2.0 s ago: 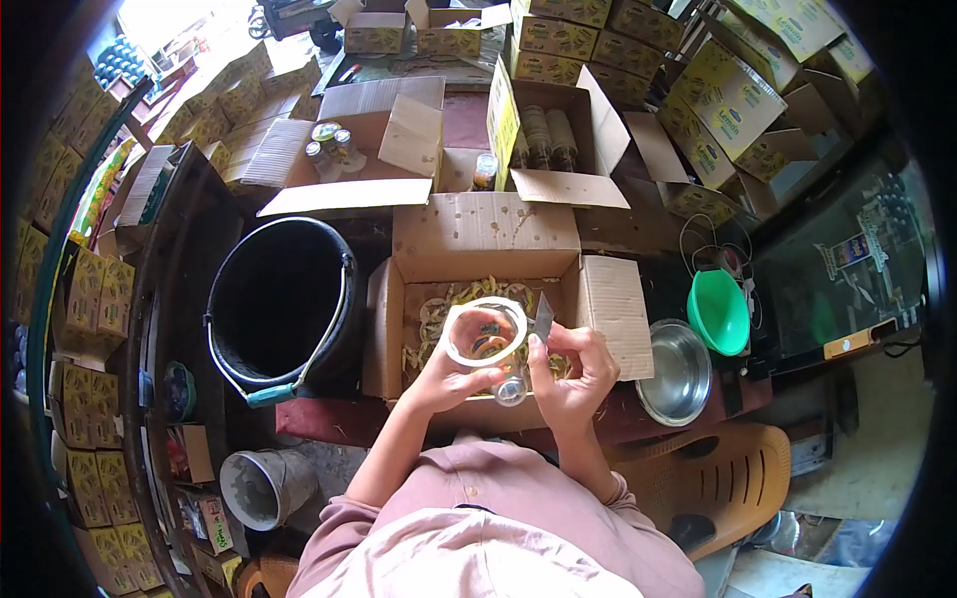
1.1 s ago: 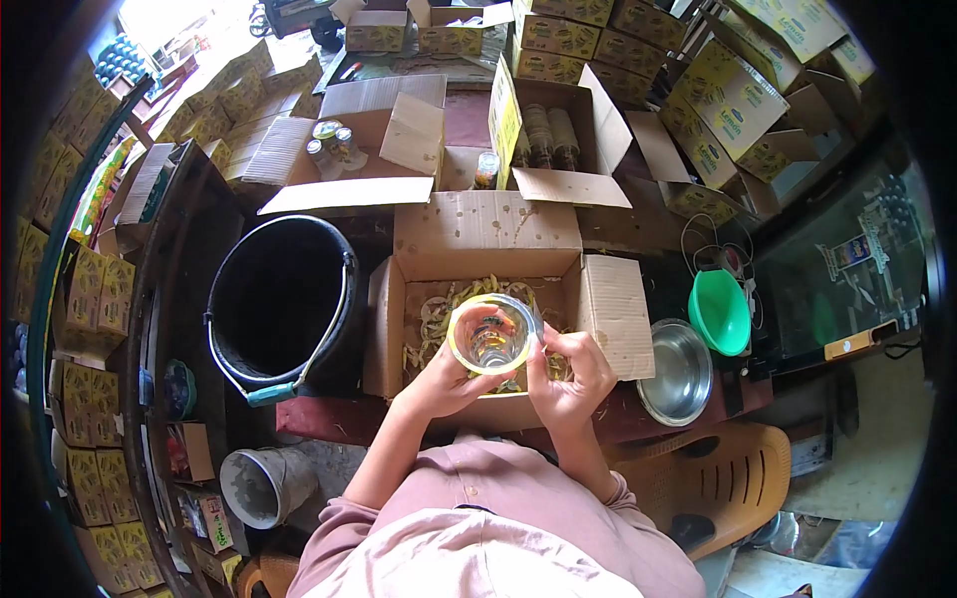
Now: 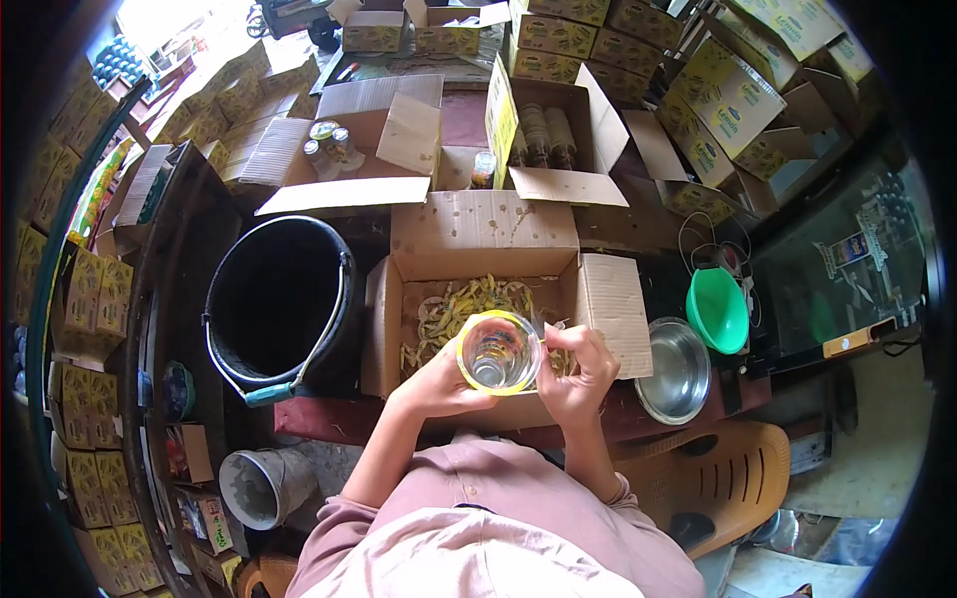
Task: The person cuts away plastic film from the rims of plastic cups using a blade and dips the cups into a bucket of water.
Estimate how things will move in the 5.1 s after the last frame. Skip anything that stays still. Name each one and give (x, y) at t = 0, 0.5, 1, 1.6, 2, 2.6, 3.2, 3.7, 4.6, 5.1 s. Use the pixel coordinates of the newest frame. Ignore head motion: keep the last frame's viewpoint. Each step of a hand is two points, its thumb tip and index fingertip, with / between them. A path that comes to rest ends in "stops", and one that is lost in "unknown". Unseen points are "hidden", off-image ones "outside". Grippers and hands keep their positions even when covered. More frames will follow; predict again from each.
clear printed plastic cup: (498, 353) (489, 336) (491, 337) (493, 335) (485, 337) (485, 342) (489, 340) (493, 355) (467, 327) (474, 334)
left hand: (501, 395)/(509, 329) (514, 376)/(486, 309) (511, 376)/(497, 312) (511, 374)/(503, 305) (505, 375)/(488, 306) (502, 376)/(495, 314) (500, 377)/(499, 315) (501, 391)/(508, 328) (491, 366)/(476, 300) (494, 361)/(470, 303)
right hand: (539, 343)/(544, 331) (535, 346)/(542, 337) (540, 342)/(544, 330) (542, 335)/(548, 321) (530, 343)/(536, 333) (539, 344)/(549, 334) (532, 351)/(537, 335) (533, 340)/(539, 322) (559, 333)/(561, 322) (543, 339)/(538, 331)

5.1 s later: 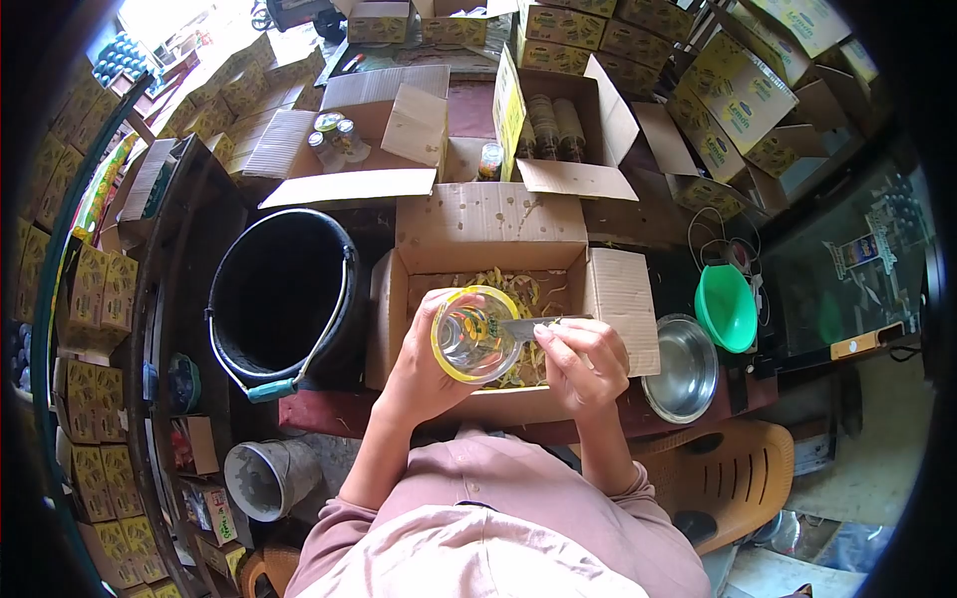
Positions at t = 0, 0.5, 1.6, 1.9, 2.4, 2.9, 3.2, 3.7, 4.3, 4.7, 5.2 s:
clear printed plastic cup: (477, 333) (474, 339) (459, 336) (395, 332) (236, 306) (250, 281) (259, 272) (393, 141) (494, 169) stops
flat metal blade: (526, 327) (511, 339) (518, 328) (519, 327) (500, 352) (488, 354) (531, 355) (535, 328) (553, 313) (541, 299) (518, 293)
left hand: (498, 361)/(473, 301) (492, 369)/(468, 308) (484, 380)/(467, 311) (391, 352)/(387, 288) (238, 311)/(227, 275) (260, 301)/(269, 281) (272, 301)/(275, 263) (366, 163)/(384, 127) (489, 175)/(495, 163) (496, 180)/(502, 154) (344, 116)/(340, 94)
right hand: (548, 339)/(543, 332) (527, 348)/(526, 345) (524, 330)/(519, 309) (518, 334)/(523, 309) (496, 349)/(512, 327) (485, 353)/(500, 331) (527, 353)/(542, 334) (533, 326)/(544, 308) (551, 310)/(564, 298) (539, 298)/(551, 284) (516, 292)/(527, 278)

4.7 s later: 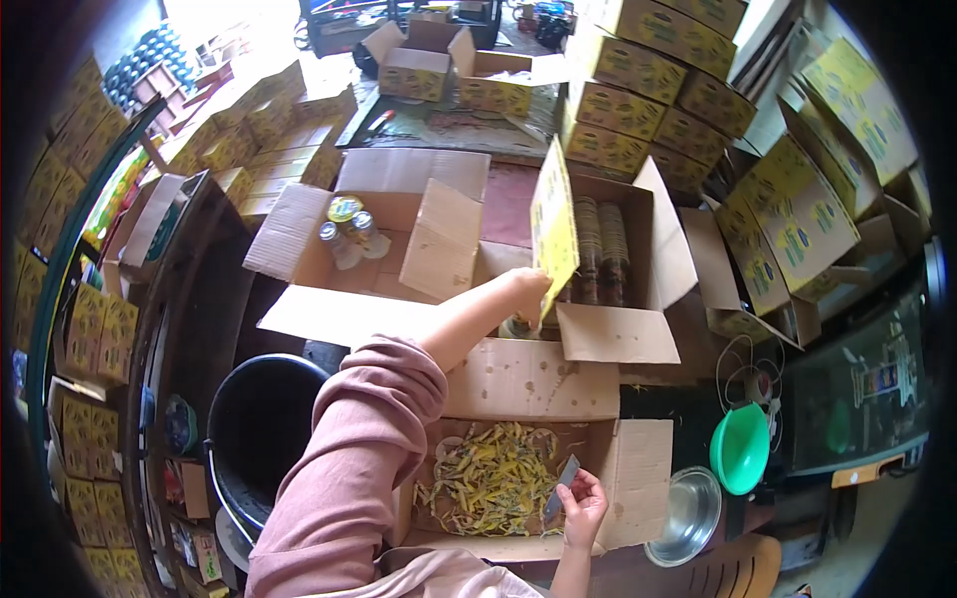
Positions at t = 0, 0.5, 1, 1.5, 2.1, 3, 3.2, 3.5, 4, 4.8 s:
flat metal blade: (561, 489) (538, 479) (533, 474) (538, 510) (677, 526) (658, 507) (660, 511) hidden hidden (441, 484)
plastic cup with yellow lemon lid: (368, 232) (368, 232) (374, 244) (235, 262) (221, 473) (235, 458) (233, 458) (234, 460) (242, 467) (257, 452)
left hand: (530, 330)/(539, 290) (360, 217)/(356, 187) (370, 248)/(373, 227) (195, 282)/(225, 270) (228, 491)/(205, 452) (244, 470)/(217, 441) (243, 468)/(217, 439) (244, 472)/(217, 444) (261, 488)/(227, 456) (267, 485)/(251, 455)
right hand: (559, 487)/(573, 472) (536, 478)/(549, 463) (529, 473)/(545, 458) (538, 511)/(556, 491) (679, 525)/(697, 521) (659, 507)/(669, 496) (663, 512)/(676, 498) (682, 525)/(682, 518) (679, 531)/(682, 512) (437, 481)/(445, 454)

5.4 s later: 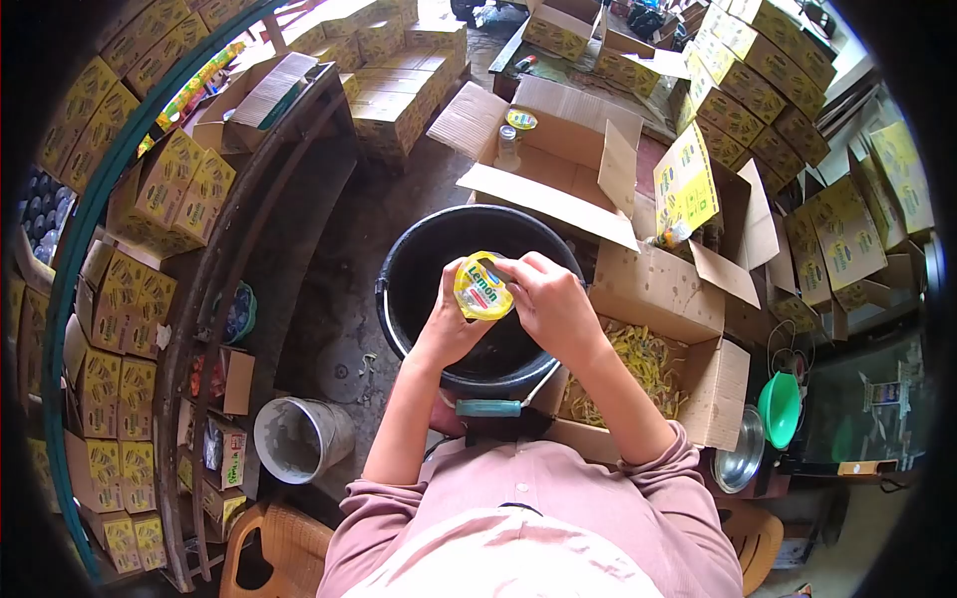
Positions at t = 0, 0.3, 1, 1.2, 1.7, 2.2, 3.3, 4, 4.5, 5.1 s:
flat metal blade: (495, 271) (495, 275) (507, 300) (530, 304) (503, 309) hidden (588, 304) (641, 350) stops
plastic cup with yellow lemon lid: (483, 287) (485, 290) (484, 286) (488, 289) (497, 306) hidden (504, 307) (441, 298) (436, 296) (452, 292)
left hand: (501, 313)/(474, 262) (500, 315)/(471, 265) (496, 314)/(465, 263) (499, 318)/(474, 263) (511, 336)/(497, 279) unknown
right hand: (515, 290)/(500, 264) (512, 297)/(498, 273) (541, 326)/(517, 303) (568, 326)/(544, 310) (534, 319)/(508, 313) (529, 322)/(505, 314) (592, 306)/(598, 267) (639, 366)/(660, 330) (630, 375)/(658, 332) (627, 378)/(660, 337)

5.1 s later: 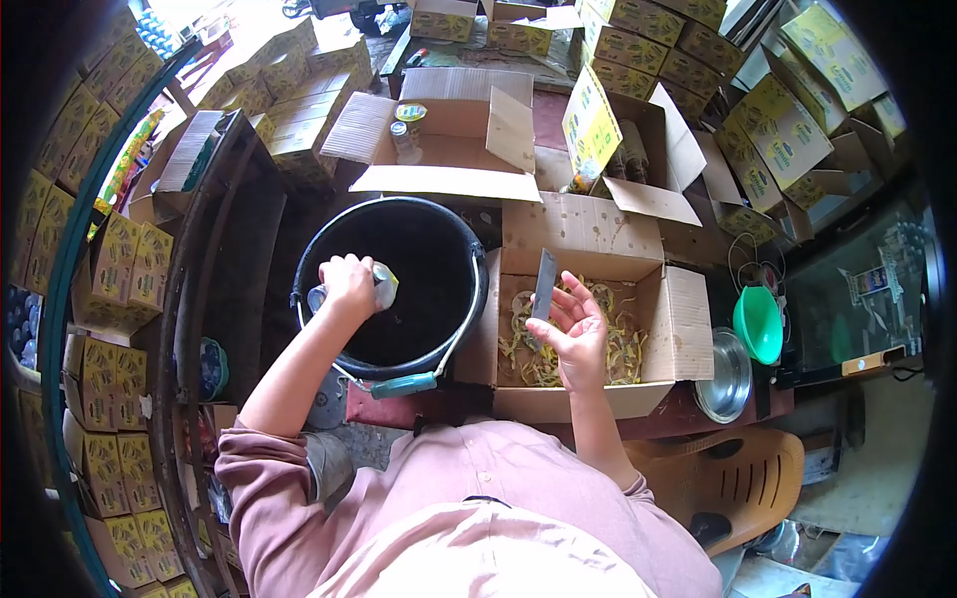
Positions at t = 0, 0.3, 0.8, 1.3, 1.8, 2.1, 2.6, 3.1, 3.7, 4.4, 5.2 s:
flat metal blade: (543, 299) (546, 305) (573, 341) (630, 381) (666, 378) (669, 355) (665, 328) (646, 330) stops
plastic cup with yellow lemon lid: (359, 290) (372, 311) (373, 291) (386, 283) (383, 323) (397, 256) (603, 312) (602, 328) (610, 329) (617, 329) (623, 329)
left hand: (382, 319)/(360, 276) (395, 329)/(368, 292) (397, 310)/(374, 270) (409, 296)/(384, 259) (398, 351)/(382, 312) (430, 256)/(381, 230) (617, 333)/(603, 297) (616, 358)/(600, 313) (604, 353)/(602, 307) (610, 356)/(608, 307) (624, 357)/(614, 312)
right hand: (529, 326)/(560, 276) (538, 327)/(560, 284) (571, 349)/(584, 321) (625, 395)/(643, 361) (662, 390)/(676, 362) (667, 366)/(678, 338) (661, 337)/(669, 323) (667, 339)/(667, 332) stops

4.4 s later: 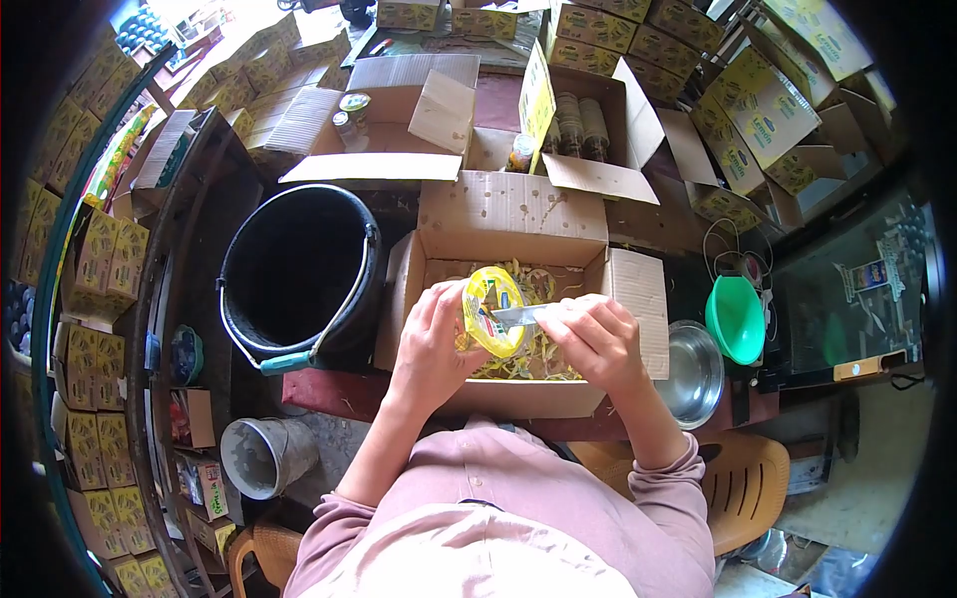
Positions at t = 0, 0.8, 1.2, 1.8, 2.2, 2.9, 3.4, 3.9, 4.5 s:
flat metal blade: (517, 315) (516, 315) (519, 316) (525, 321) (517, 317) (514, 311) (517, 321) (514, 321) (532, 303)
plastic cup with yellow lemon lid: (489, 312) (494, 313) (494, 313) (500, 317) (497, 316) (503, 324) (499, 354) (498, 362) (500, 314)
left hand: (486, 344)/(469, 286) (498, 346)/(478, 292) (493, 347)/(475, 289) (500, 356)/(479, 294) (500, 352)/(481, 294) (509, 364)/(503, 305) (500, 387)/(523, 345) (470, 385)/(535, 358) (491, 359)/(498, 278)
right hand: (558, 337)/(546, 322) (552, 331)/(544, 316) (557, 333)/(549, 319) (563, 333)/(556, 320) (559, 331)/(550, 318) (557, 327)/(555, 315) (552, 328)/(550, 320) (540, 334)/(537, 323) (568, 319)/(562, 305)

